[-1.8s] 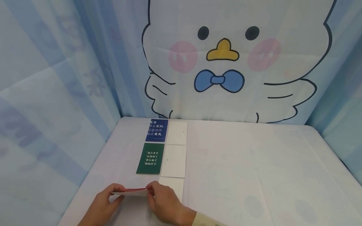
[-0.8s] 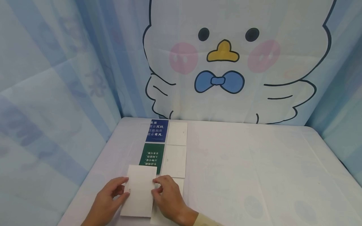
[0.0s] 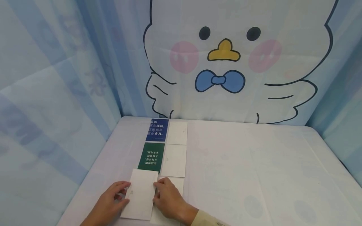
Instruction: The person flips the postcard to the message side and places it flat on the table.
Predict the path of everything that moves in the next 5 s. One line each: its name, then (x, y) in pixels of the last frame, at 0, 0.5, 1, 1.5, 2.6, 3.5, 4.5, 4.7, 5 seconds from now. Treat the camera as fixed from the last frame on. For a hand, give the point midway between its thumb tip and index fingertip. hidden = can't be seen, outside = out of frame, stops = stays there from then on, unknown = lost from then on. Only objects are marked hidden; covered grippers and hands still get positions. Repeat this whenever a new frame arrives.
left hand: (132, 191) (131, 194) (130, 195) (132, 196) (134, 197) (134, 197) (144, 157) stops
right hand: (155, 189) (154, 191) (154, 195) (153, 197) (152, 197) (150, 199) (162, 159) stops

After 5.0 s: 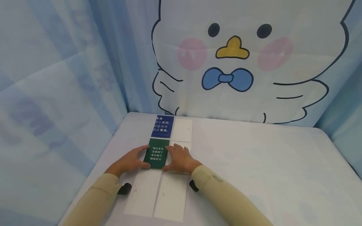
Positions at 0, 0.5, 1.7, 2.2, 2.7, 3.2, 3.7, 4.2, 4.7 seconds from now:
green postcard with white back: (157, 153) (157, 153) (157, 150) (155, 148) (156, 139) (156, 142) (156, 146) (156, 150) (156, 152)
left hand: (152, 155) (152, 154) (150, 153) (147, 147) (144, 140) (148, 141) (150, 144) (151, 148) (150, 150)
right hand: (165, 156) (161, 158) (166, 152) (167, 146) (169, 138) (169, 139) (168, 144) (167, 148) (166, 151)

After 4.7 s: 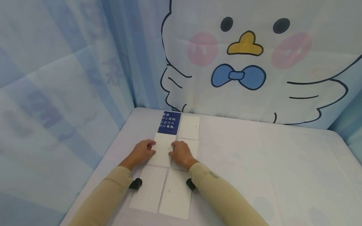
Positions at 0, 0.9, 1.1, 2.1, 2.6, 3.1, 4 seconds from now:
left hand: (157, 147) (157, 148) (157, 148) (158, 148) (158, 129) (164, 126) (166, 128)
right hand: (172, 148) (171, 149) (171, 149) (170, 149) (177, 132) (176, 128) (175, 128)

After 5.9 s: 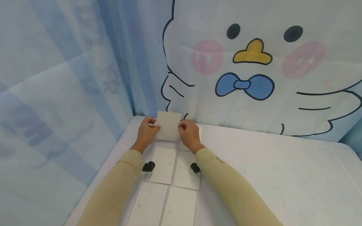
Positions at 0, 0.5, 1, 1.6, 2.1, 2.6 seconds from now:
blue postcard with white back: (168, 126) (170, 128) (169, 131) (171, 132) stops
left hand: (160, 124) (162, 126) (161, 130) (163, 132) stops
right hand: (181, 126) (181, 127) (179, 130) (180, 133) (180, 135) (180, 137)

